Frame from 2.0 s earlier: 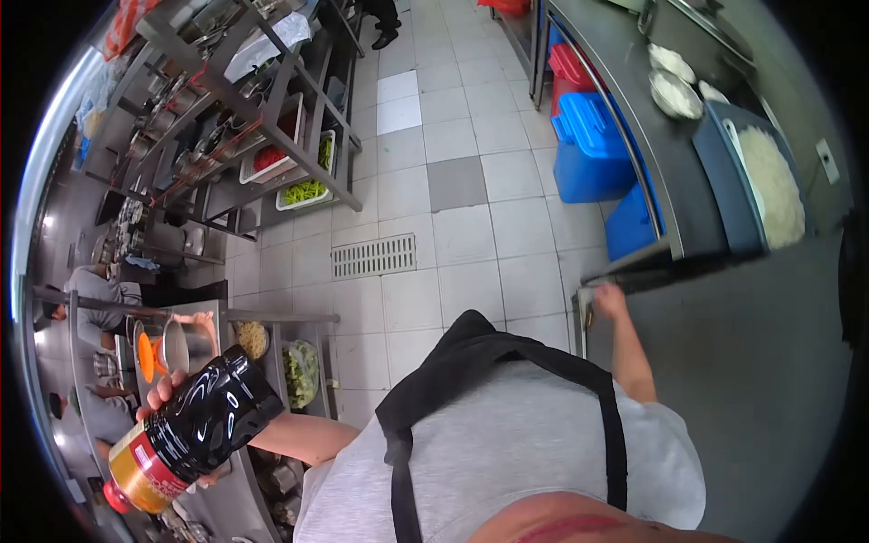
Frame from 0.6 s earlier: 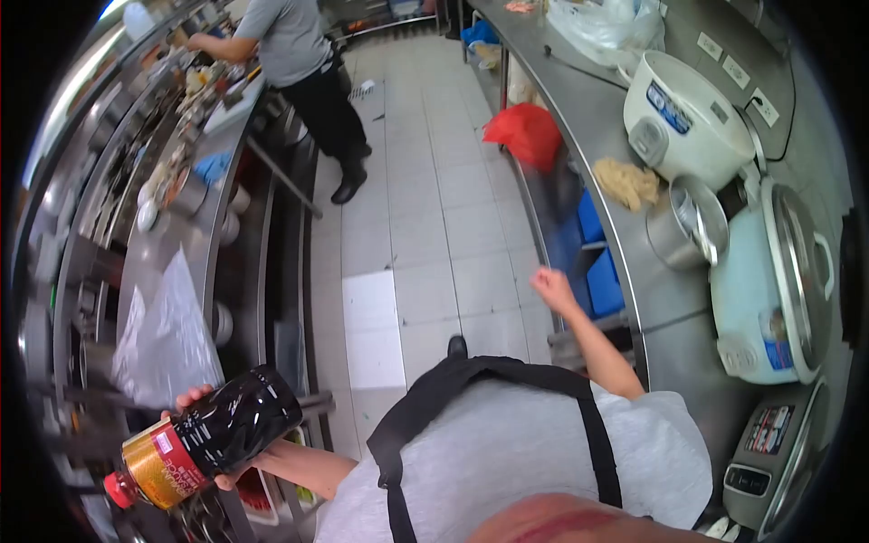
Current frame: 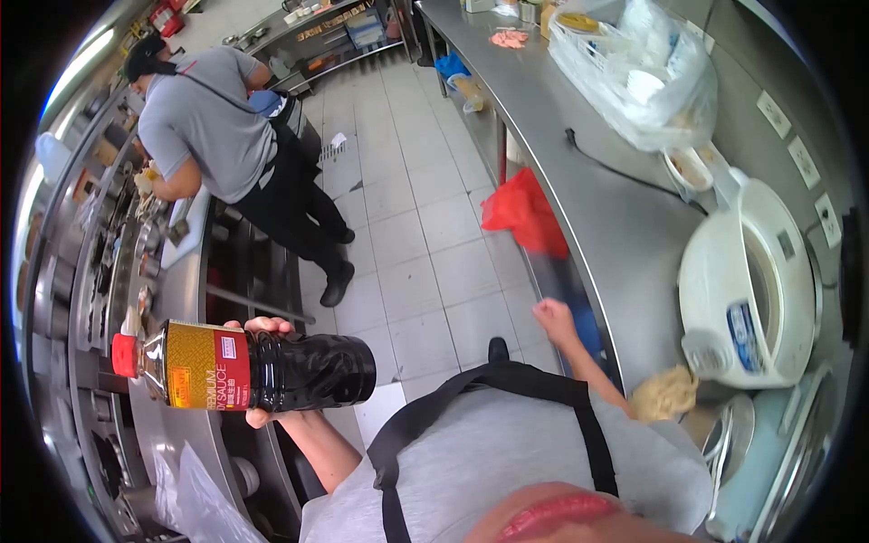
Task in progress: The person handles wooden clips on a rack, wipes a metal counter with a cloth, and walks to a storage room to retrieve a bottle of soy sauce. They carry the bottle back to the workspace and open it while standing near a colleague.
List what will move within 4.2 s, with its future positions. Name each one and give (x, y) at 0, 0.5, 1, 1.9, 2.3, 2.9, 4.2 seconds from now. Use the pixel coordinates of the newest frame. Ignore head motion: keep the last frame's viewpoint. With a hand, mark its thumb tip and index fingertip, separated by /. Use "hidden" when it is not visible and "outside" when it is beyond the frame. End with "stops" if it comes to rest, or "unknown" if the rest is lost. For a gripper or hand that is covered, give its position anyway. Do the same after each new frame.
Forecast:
soy sauce bottle with red cap: (247, 368) (278, 108) (329, 27) (297, 17) (297, 11) (284, 13) (311, 1)
left hand: (264, 419)/(234, 321) (282, 115)/(278, 101) (329, 28)/(330, 25) (301, 15)/(295, 19) (299, 8)/(295, 13) (287, 12)/(284, 15) (313, 2)/(313, 1)
right hand: (535, 308)/(538, 311) (471, 115)/(474, 120) (459, 46)/(460, 49) (441, 73)/(445, 75) (401, 46)/(404, 47) (320, 7)/(321, 8) (329, 7)/(329, 4)

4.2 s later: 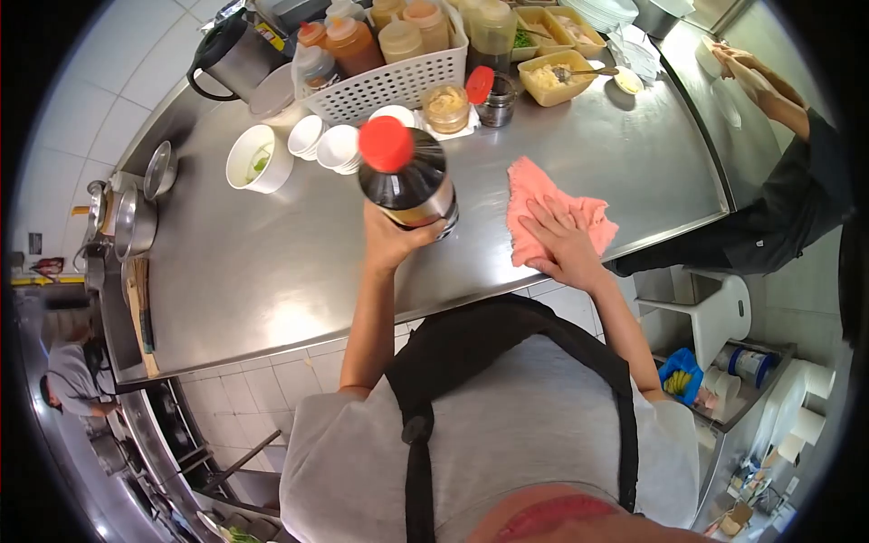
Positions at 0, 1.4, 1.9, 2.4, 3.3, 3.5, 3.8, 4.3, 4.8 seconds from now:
soy sauce bottle with red cap: (410, 183) (393, 177) (403, 171) (400, 161) (401, 166) (415, 190) (409, 179) (538, 238) (670, 470)
pink cleaning cloth: (554, 217) (490, 249) stops
left hand: (446, 222)/(418, 171) (433, 199)/(366, 120) (433, 198)/(388, 131) (412, 179)/(394, 138) (437, 167)/(387, 136) (455, 194)/(402, 148) (442, 186)/(400, 143) (565, 242)/(552, 176) (671, 474)/(698, 446)
right hand: (532, 258)/(526, 217) (459, 284)/(460, 249) (523, 324)/(553, 308) (523, 399)/(526, 400) (511, 415)/(514, 417) (519, 414)/(520, 417) (525, 405)/(526, 409) (511, 420)/(512, 423) (464, 480)/(460, 480)

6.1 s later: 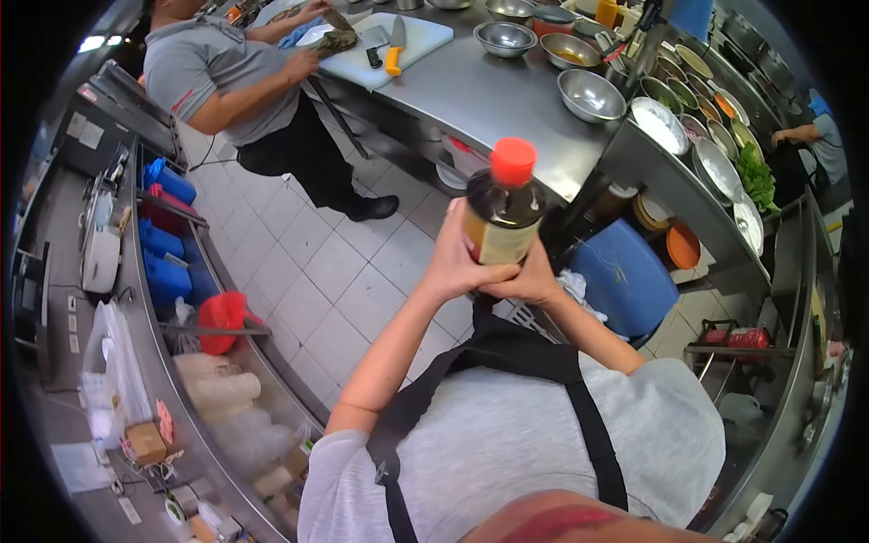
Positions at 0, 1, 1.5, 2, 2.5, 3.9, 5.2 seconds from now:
soy sauce bottle with red cap: (500, 224) (532, 79) (532, 78) (533, 78) (533, 78) (562, 81) (569, 99)
cleaver with black handle: (373, 42) (371, 31) (367, 30) (400, 19) (471, 54) (600, 142) (570, 64)
left hand: (514, 265)/(489, 198) (381, 54)/(365, 57) (377, 50)/(367, 57) (377, 49)/(381, 55) (448, 115)/(450, 138) (576, 83)/(568, 34) (583, 71)/(592, 61)
right hand: (486, 282)/(499, 209) (508, 102)/(542, 88) (509, 99)/(540, 87) (522, 108)/(545, 116) (460, 93)/(452, 99) (595, 233)/(588, 250) (601, 131)/(631, 138)

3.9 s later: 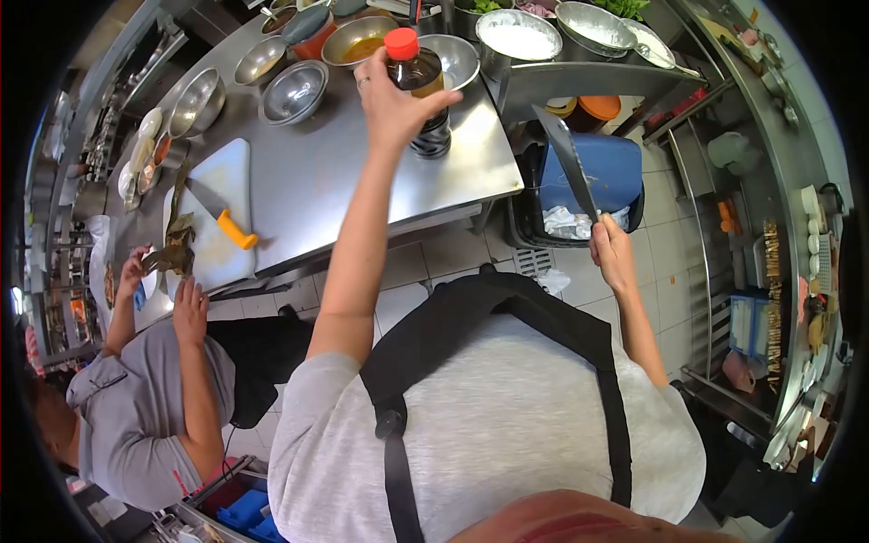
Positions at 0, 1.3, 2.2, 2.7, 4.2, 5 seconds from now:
soy sauce bottle with red cap: (418, 95) (441, 104) stops
cleaver with black handle: (569, 163) (486, 108) (489, 103) (480, 98) (298, 180) (302, 174)
left hand: (446, 88)/(386, 41) (442, 69)/(432, 44) (445, 62)/(448, 52) (451, 63)/(454, 56) (321, 285)/(297, 257) (412, 195)/(382, 137)
right hand: (595, 219)/(596, 233) (541, 134)/(573, 114) (549, 120)/(581, 92) (543, 106)/(571, 74) (341, 190)/(333, 177) (460, 70)/(455, 54)

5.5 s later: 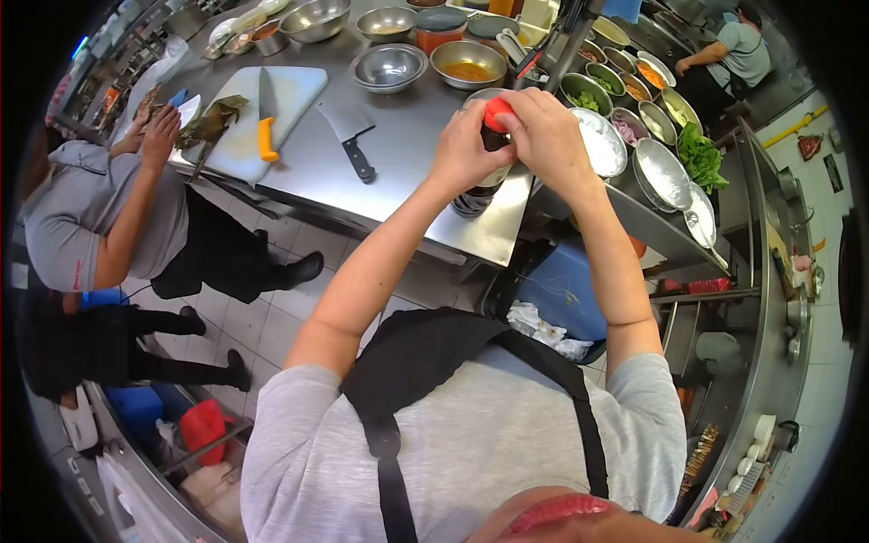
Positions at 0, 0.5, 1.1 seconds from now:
right hand: (505, 116)/(505, 97) (517, 71)/(510, 97) (502, 117)/(507, 113)

